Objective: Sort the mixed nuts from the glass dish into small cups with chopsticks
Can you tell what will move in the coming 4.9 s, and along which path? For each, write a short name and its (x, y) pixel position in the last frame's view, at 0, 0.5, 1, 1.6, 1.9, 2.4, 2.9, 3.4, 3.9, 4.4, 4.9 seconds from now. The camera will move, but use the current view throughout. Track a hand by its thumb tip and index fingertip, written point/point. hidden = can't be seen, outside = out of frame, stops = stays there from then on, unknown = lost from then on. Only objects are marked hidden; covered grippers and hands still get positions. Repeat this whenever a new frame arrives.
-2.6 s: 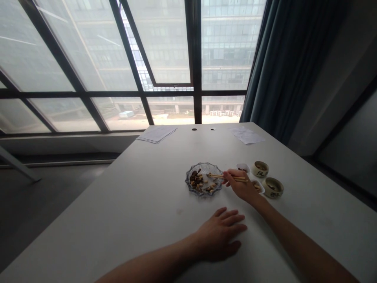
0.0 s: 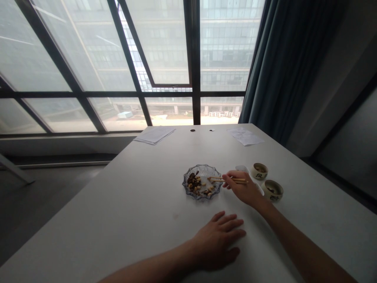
pair of wooden chopsticks: (228, 180) (228, 181) (237, 173) (289, 160) (299, 151) (260, 166) (233, 185) (233, 177) (232, 177) (234, 175) (244, 170)
small pale nut: (209, 179) (210, 179) (212, 169) (261, 165) hidden hidden hidden hidden hidden hidden hidden
left hand: (240, 256)/(249, 236) (240, 256)/(248, 235) (240, 256)/(249, 236) (241, 255)/(249, 236) (241, 255)/(249, 236) (241, 256)/(249, 236) (240, 253)/(252, 241) (258, 270)/(263, 253) (244, 249)/(252, 237) (233, 226)/(237, 230) (237, 232)/(239, 227)
right hand: (224, 176)/(224, 185) (224, 176)/(224, 185) (233, 166)/(231, 175) (281, 151)/(282, 156) (293, 141)/(290, 147) (254, 159)/(250, 166) (227, 180)/(228, 193) (227, 170)/(227, 183) (228, 166)/(226, 176) (228, 166)/(227, 179) (239, 159)/(235, 169)

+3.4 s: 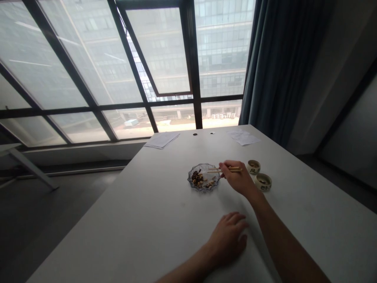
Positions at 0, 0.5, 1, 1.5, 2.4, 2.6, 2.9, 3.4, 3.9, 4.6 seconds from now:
pair of wooden chopsticks: (224, 169) (225, 170) (226, 168) (233, 164) (224, 170) (224, 171) (219, 173) (219, 174) (220, 174) (276, 154)
small tan nut: hidden hidden hidden hidden hidden hidden hidden (205, 177) (205, 176) (247, 150)
left hand: (247, 241)/(252, 229) (237, 226)/(244, 217) (228, 208)/(232, 212) (231, 213)/(234, 211) (224, 214)/(212, 218) (222, 209)/(214, 216) (220, 209)/(221, 209) stops
right hand: (220, 164)/(221, 174) (221, 161)/(221, 170) (221, 161)/(221, 171) (228, 155)/(227, 164) (220, 164)/(220, 173) (220, 165)/(220, 174) (217, 167)/(218, 177) (216, 170)/(217, 178) (216, 169)/(219, 177) (274, 143)/(273, 152)

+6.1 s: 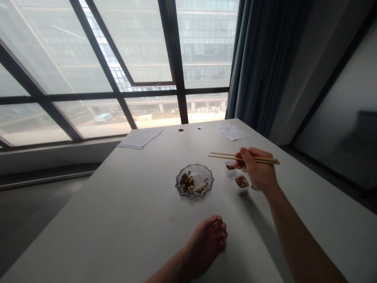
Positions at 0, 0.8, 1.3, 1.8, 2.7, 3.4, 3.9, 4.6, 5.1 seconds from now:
pair of wooden chopsticks: (243, 159) (216, 179) (218, 179) (216, 182) (214, 182) (215, 182) (217, 180) stops
right hand: (240, 148)/(236, 156) (212, 173)/(216, 184) (213, 174)/(218, 185) (210, 174)/(218, 186) (209, 179)/(215, 190) (210, 180)/(212, 188) (212, 176)/(215, 187) (211, 174)/(218, 185) (213, 170)/(220, 184)

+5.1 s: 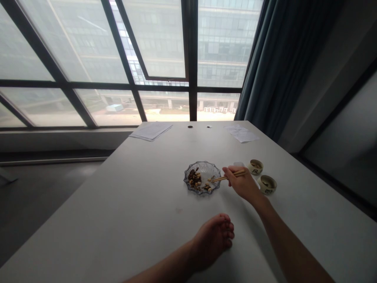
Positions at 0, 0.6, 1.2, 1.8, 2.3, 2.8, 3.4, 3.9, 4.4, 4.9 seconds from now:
pair of wooden chopsticks: (227, 176) (325, 201) (322, 216) (322, 221) (292, 212) (230, 186) (229, 180) (224, 184) stops
slender seed: (210, 181) (273, 176) (273, 182) hidden hidden hidden hidden hidden hidden hidden
right hand: (224, 168)/(230, 183) (328, 187)/(314, 192) (327, 208)/(317, 210) (329, 214)/(315, 212) (302, 207)/(290, 207) (225, 181)/(227, 191) (225, 171)/(224, 181) (220, 177)/(219, 187) (221, 176)/(220, 185) (223, 173)/(222, 184)

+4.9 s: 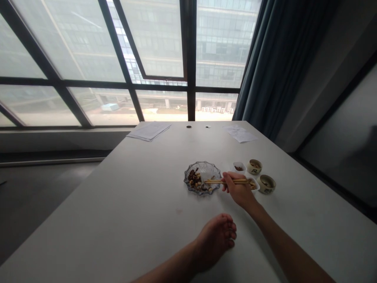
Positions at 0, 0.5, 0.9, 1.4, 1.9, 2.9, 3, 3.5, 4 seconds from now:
pair of wooden chopsticks: (226, 182) (270, 164) (268, 164) (232, 180) (226, 183) (234, 177) (250, 172) (300, 172) (299, 165)
small dark brown nut: (204, 182) (233, 156) hidden hidden hidden hidden hidden hidden hidden
dark seed: hidden hidden hidden hidden (207, 188) (207, 179) (215, 171) (271, 180) hidden
right hand: (224, 173)/(223, 184) (269, 152)/(262, 161) (263, 153)/(260, 161) (227, 174)/(225, 182) (220, 176)/(220, 186) (229, 167)/(227, 176) (245, 161)/(242, 169) (289, 162)/(291, 170) (288, 154)/(287, 161)

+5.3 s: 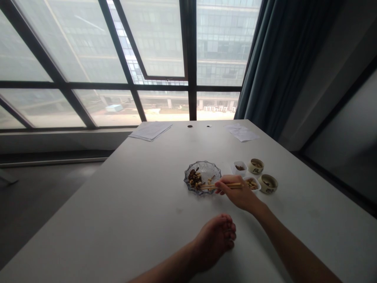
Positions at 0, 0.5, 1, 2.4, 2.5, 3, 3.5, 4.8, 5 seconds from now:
pair of wooden chopsticks: (221, 186) (220, 186) (219, 185) (225, 184) (225, 184) (225, 185) (223, 186) (260, 171) (316, 184)
dark round nut: hidden hidden hidden hidden hidden hidden (200, 187) (218, 163) (261, 163)
right hand: (216, 182)/(217, 192) (215, 183)/(216, 190) (215, 181)/(215, 188) (219, 180)/(222, 187) (219, 180)/(222, 188) (220, 181)/(222, 188) (219, 181)/(220, 188) (266, 162)/(262, 167) (323, 177)/(314, 180)

